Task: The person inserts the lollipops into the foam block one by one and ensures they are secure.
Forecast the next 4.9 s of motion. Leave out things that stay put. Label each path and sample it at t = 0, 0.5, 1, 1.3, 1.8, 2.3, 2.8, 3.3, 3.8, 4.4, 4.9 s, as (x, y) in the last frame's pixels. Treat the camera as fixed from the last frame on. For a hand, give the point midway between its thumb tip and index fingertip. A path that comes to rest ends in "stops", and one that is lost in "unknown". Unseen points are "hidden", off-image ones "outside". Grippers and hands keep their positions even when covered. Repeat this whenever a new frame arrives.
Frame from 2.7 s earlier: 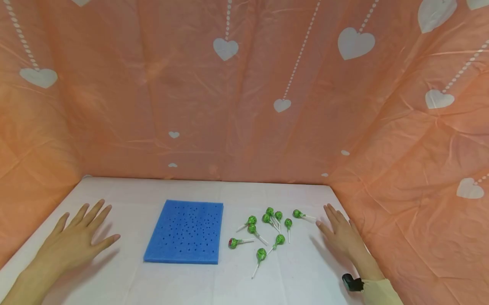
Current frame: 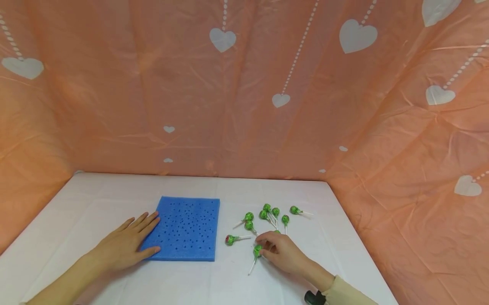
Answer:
green-wrapped lollipop: (258, 252) (257, 252) (258, 252) (253, 245) (239, 229) (226, 216) (216, 203) (203, 193) (192, 189) (179, 188) (174, 189)
right hand: (254, 248) (253, 250) (254, 248) (250, 240) (237, 226) (223, 215) (212, 202) (200, 193) (186, 188) (173, 187) (169, 188)

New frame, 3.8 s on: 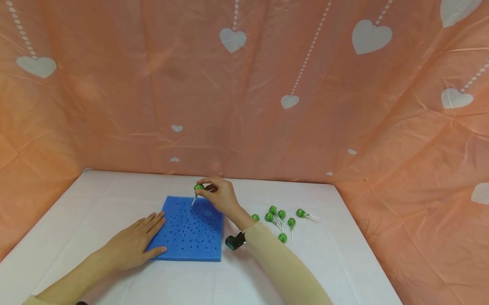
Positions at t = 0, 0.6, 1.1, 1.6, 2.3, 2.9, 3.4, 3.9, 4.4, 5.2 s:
green-wrapped lollipop: (198, 190) (185, 188) (181, 189) (178, 191) (175, 195) stops
right hand: (192, 188) (179, 186) (176, 187) (173, 189) (171, 193) (170, 193) (173, 191) (183, 189) (204, 197) (228, 237)

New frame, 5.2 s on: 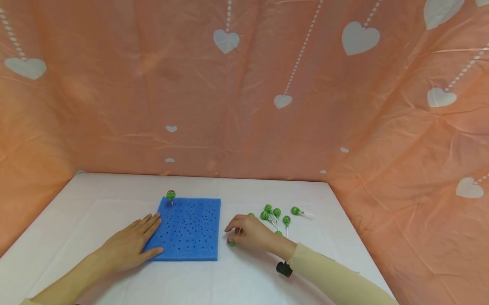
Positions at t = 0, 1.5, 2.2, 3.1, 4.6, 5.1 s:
green-wrapped lollipop: (231, 242) (234, 239) (229, 220) (207, 203) (184, 192) (182, 193)
right hand: (224, 236) (227, 241) (225, 220) (203, 203) (180, 191) (178, 192)

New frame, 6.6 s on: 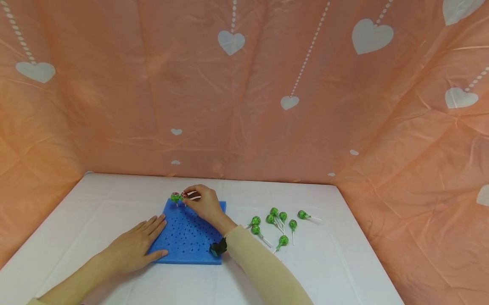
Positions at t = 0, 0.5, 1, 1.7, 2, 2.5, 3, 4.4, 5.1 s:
green-wrapped lollipop: (256, 230) (256, 230) (256, 230) (256, 230) (256, 230) (256, 230) (255, 229) (249, 211) (230, 202)
right hand: (180, 196) (185, 193) (201, 189) (243, 201) (250, 212) (251, 227) (250, 230) (244, 210) (226, 201)

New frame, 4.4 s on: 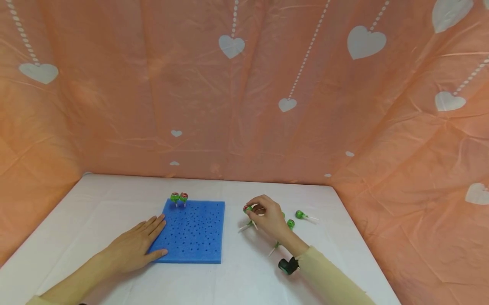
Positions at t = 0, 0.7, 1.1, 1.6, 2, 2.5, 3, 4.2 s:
green-wrapped lollipop: (248, 211) (230, 202) (218, 199) (206, 198) (201, 195) (198, 194) (197, 195) (193, 198)
right hand: (243, 210) (225, 201) (215, 198) (204, 196) (199, 193) (196, 192) (195, 193) (189, 198)

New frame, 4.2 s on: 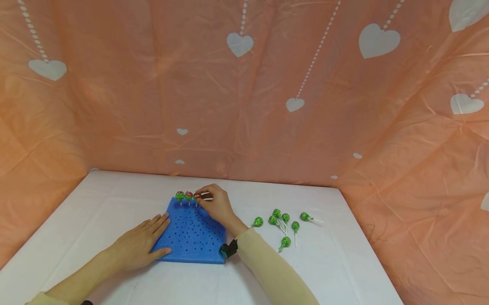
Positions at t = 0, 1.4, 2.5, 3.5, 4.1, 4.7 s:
green-wrapped lollipop: (258, 222) (258, 222) (258, 222) (257, 222) (258, 221) (254, 210)
right hand: (194, 197) (208, 197) (255, 210) (255, 221) (255, 220) (249, 208)

